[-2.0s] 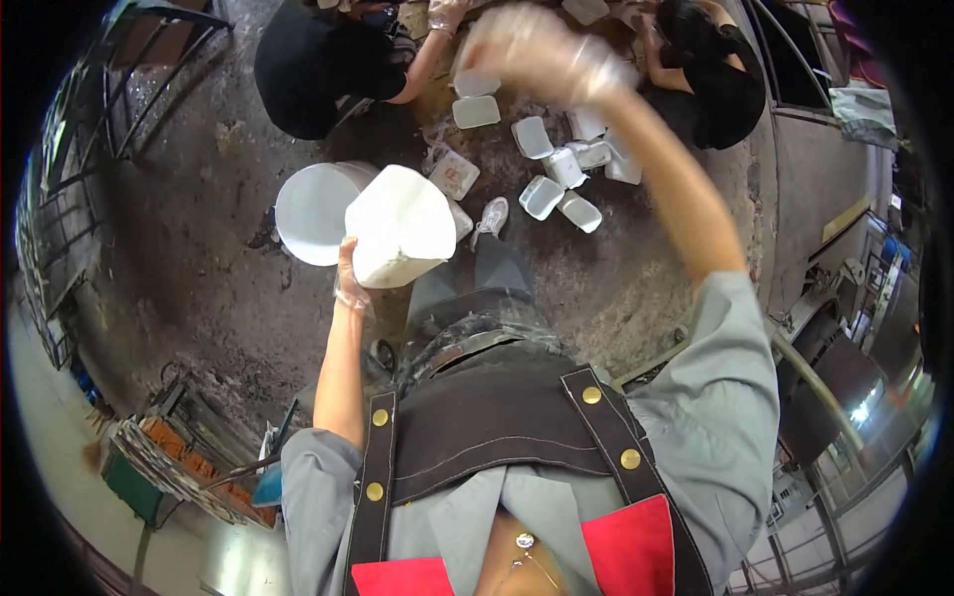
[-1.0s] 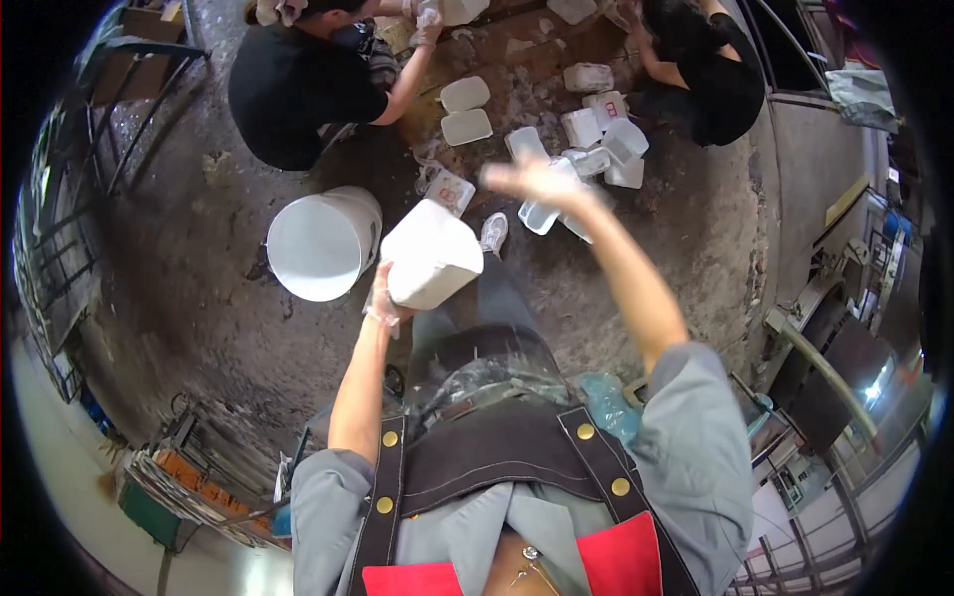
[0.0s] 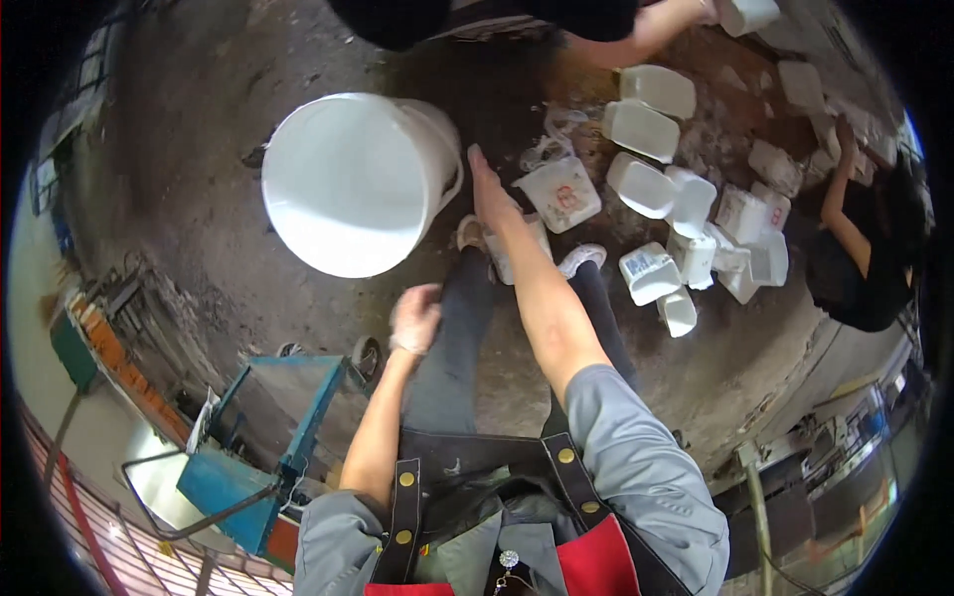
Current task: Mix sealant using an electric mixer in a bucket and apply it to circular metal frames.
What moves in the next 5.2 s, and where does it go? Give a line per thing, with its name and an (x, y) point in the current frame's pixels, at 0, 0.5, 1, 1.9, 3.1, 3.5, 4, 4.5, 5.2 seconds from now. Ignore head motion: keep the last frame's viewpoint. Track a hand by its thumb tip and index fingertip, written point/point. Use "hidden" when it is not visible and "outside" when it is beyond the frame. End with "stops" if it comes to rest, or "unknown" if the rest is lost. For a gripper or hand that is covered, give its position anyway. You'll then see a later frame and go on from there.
white plastic bucket with handle: (359, 183) (343, 184) outside (719, 268) (703, 153) (700, 146) (701, 144) (725, 196) (706, 207)
left hand: (435, 307)/(434, 289) (363, 262)/(361, 256) unknown
right hand: (461, 181)/(467, 153) (442, 266)/(431, 269) (544, 296)/(519, 280) (689, 379)/(676, 361) (713, 307)/(683, 289) (713, 303)/(681, 290) (710, 299)/(681, 285) (692, 352)/(692, 329) (712, 357)/(685, 342)

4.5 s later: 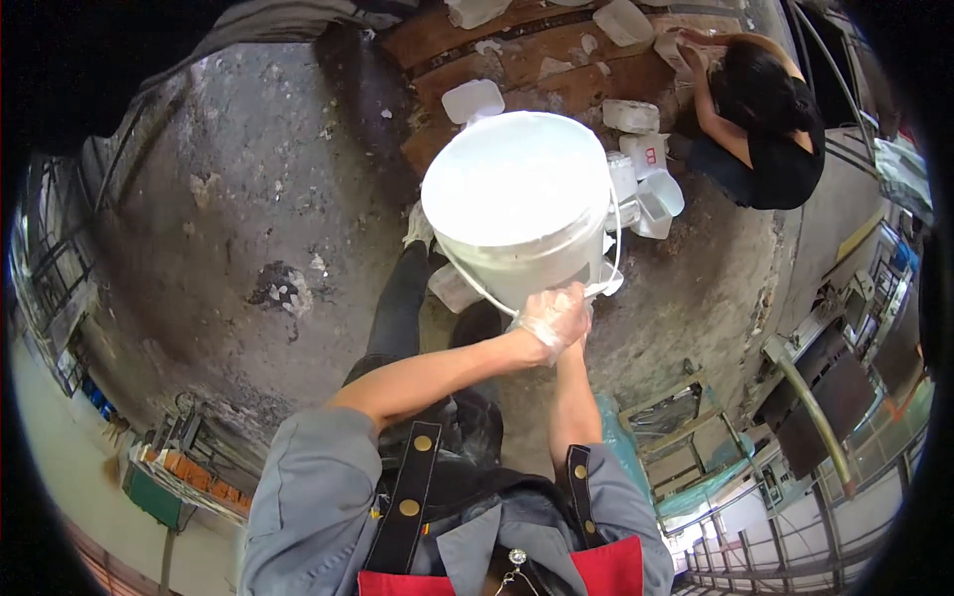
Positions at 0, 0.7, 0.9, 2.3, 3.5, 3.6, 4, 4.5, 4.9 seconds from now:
white plastic bucket with handle: (520, 209) (513, 223) (510, 221) (536, 242) (538, 268) (539, 268) (543, 266) (546, 276) (507, 318)
left hand: (583, 316)/(571, 296) (553, 256)/(547, 244) (551, 253)/(544, 240) (603, 383)/(599, 367) (571, 300)/(573, 284) (572, 301)/(575, 284) (578, 309)/(581, 291) (571, 357)/(563, 348) (542, 414)/(528, 385)
right hand: (583, 307)/(571, 293) (583, 310)/(564, 307) (587, 308)/(568, 305) (600, 350)/(583, 347) (634, 349)/(626, 351) (640, 349)/(632, 352) (673, 356)/(665, 358) (717, 416)/(720, 394) (696, 525)/(711, 502)

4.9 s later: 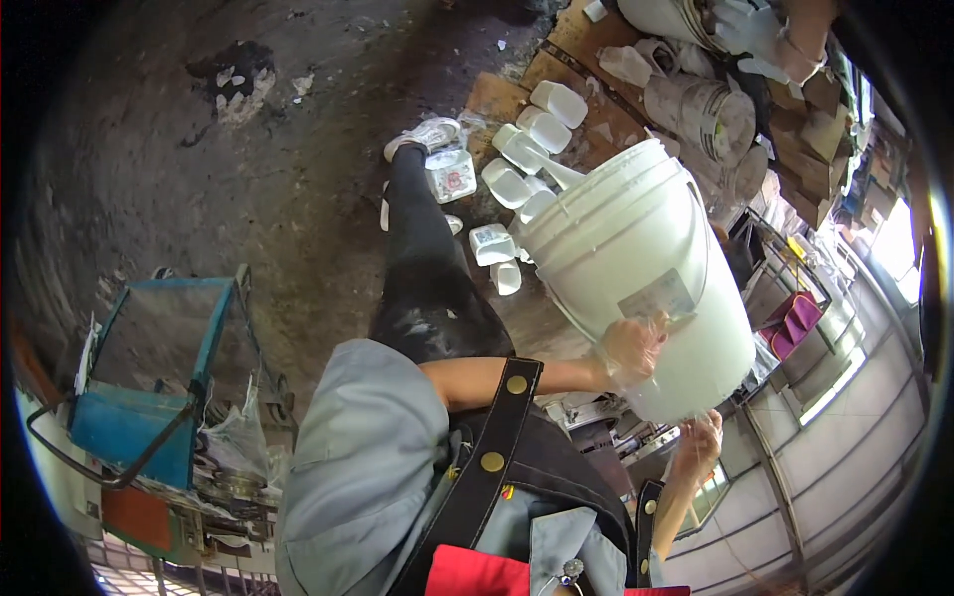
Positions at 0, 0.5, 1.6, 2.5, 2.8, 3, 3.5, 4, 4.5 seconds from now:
white plastic bucket with handle: (639, 276) (649, 284) (647, 278) (647, 275) (646, 274) (648, 274) (631, 275) (543, 248) (446, 42)
left hand: (662, 337)/(661, 317) (662, 335)/(662, 307) (664, 325)/(657, 305) (664, 320)/(655, 293) (662, 321)/(653, 288) (662, 321)/(652, 289) (639, 331)/(635, 316) (598, 300)/(594, 289) (364, 77)/(366, 62)
right hand: (706, 424)/(709, 415) (729, 434)/(733, 422) (729, 427)/(734, 417) (733, 418)/(736, 407) (732, 414)/(735, 406) (733, 414)/(735, 403) (679, 399)/(683, 392) (512, 323)/(508, 313) (495, 246)/(497, 237)

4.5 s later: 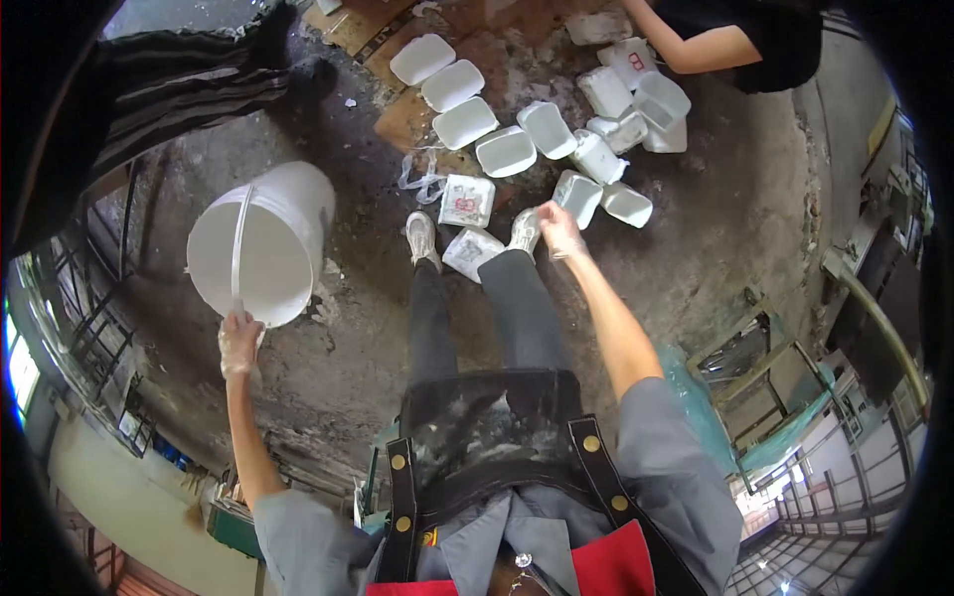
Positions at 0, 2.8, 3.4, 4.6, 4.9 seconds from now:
white plastic bucket with handle: (261, 246) (105, 297) (31, 345) hidden hidden
white rectangular plastic tub: (505, 150) (169, 423) (41, 399) hidden hidden
left hand: (256, 327)/(248, 323) (177, 408)/(176, 406) (46, 391)/(38, 372) unknown
right hand: (546, 221)/(541, 212) (145, 245)/(151, 235) (64, 292)/(73, 271) unknown

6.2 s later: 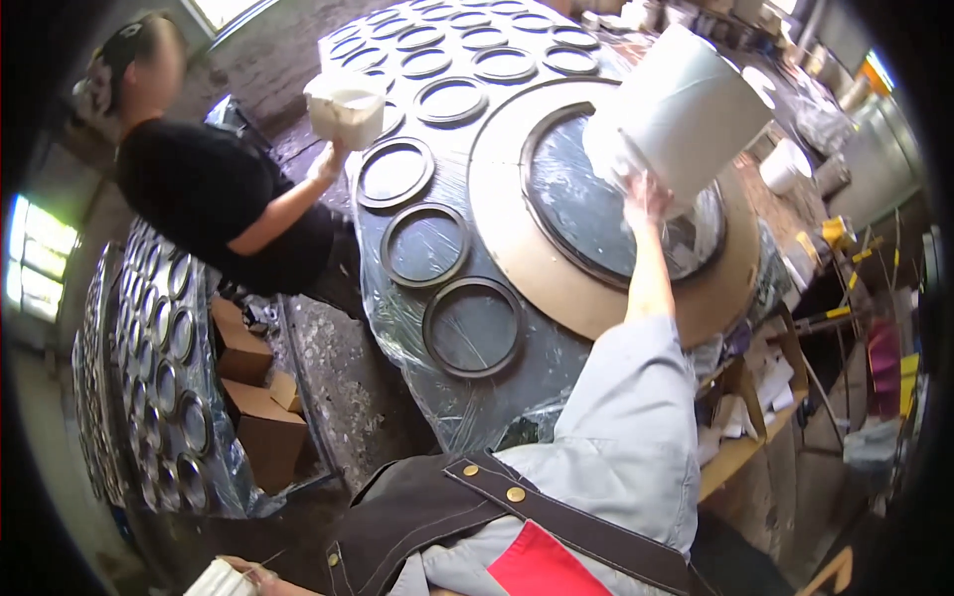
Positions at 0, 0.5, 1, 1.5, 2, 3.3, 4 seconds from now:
white plastic bucket with handle: (678, 116) (618, 106) (622, 119) stops
white rectangular plastic tub: (221, 581) outside (247, 581) (189, 498) (151, 479) (143, 403) (143, 392)
left hand: (232, 569)/(218, 577) outside outside/(249, 577) (208, 540)/(207, 522) (165, 506)/(163, 497) (205, 542)/(208, 542) (209, 541)/(211, 541)
right hand: (626, 177)/(636, 151) (565, 196)/(570, 170) (291, 531)/(251, 489) (231, 507)/(212, 503) (165, 487)/(160, 468) (141, 410)/(144, 395) (140, 399)/(144, 385)

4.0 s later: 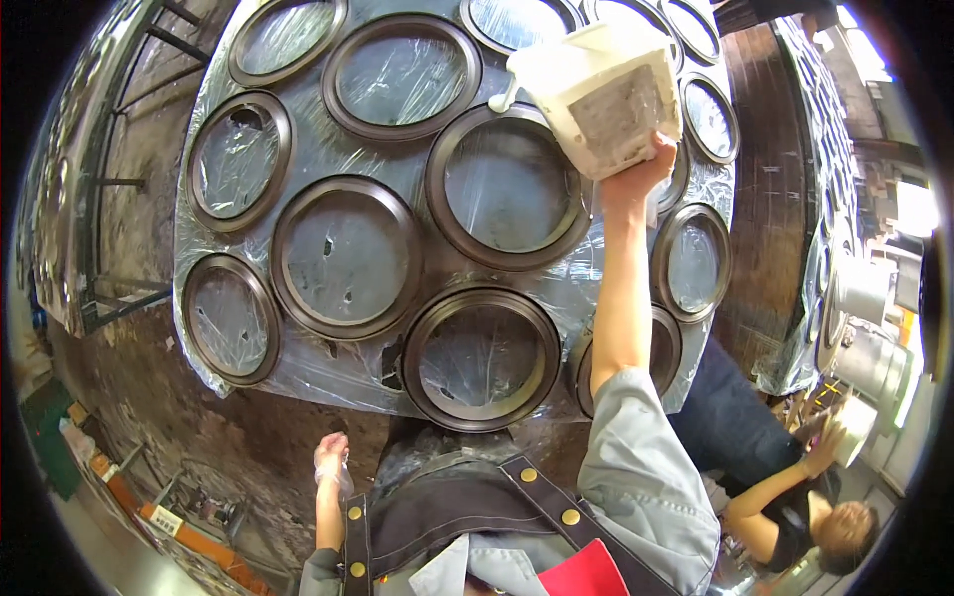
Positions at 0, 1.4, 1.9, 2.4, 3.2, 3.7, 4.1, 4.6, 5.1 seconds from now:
white rectangular plastic tub: (599, 98) (586, 264) (552, 150) (585, 200) (594, 324) (625, 405) (567, 437) (501, 373) (608, 341)
left hand: (343, 438)/(341, 434) (326, 430)/(325, 426) (333, 444)/(331, 440) (335, 447)/(334, 443) (325, 471)/(323, 468) (338, 462)/(336, 458) (340, 468)/(337, 463) (340, 479)/(339, 475) (340, 476)/(339, 472)
right hand: (659, 137)/(640, 104) (648, 322)/(639, 269) (613, 196)/(596, 151) (640, 260)/(617, 209) (633, 383)/(637, 331) (651, 457)/(659, 411) (605, 486)/(608, 441) (551, 425)/(552, 370) (634, 396)/(640, 344)

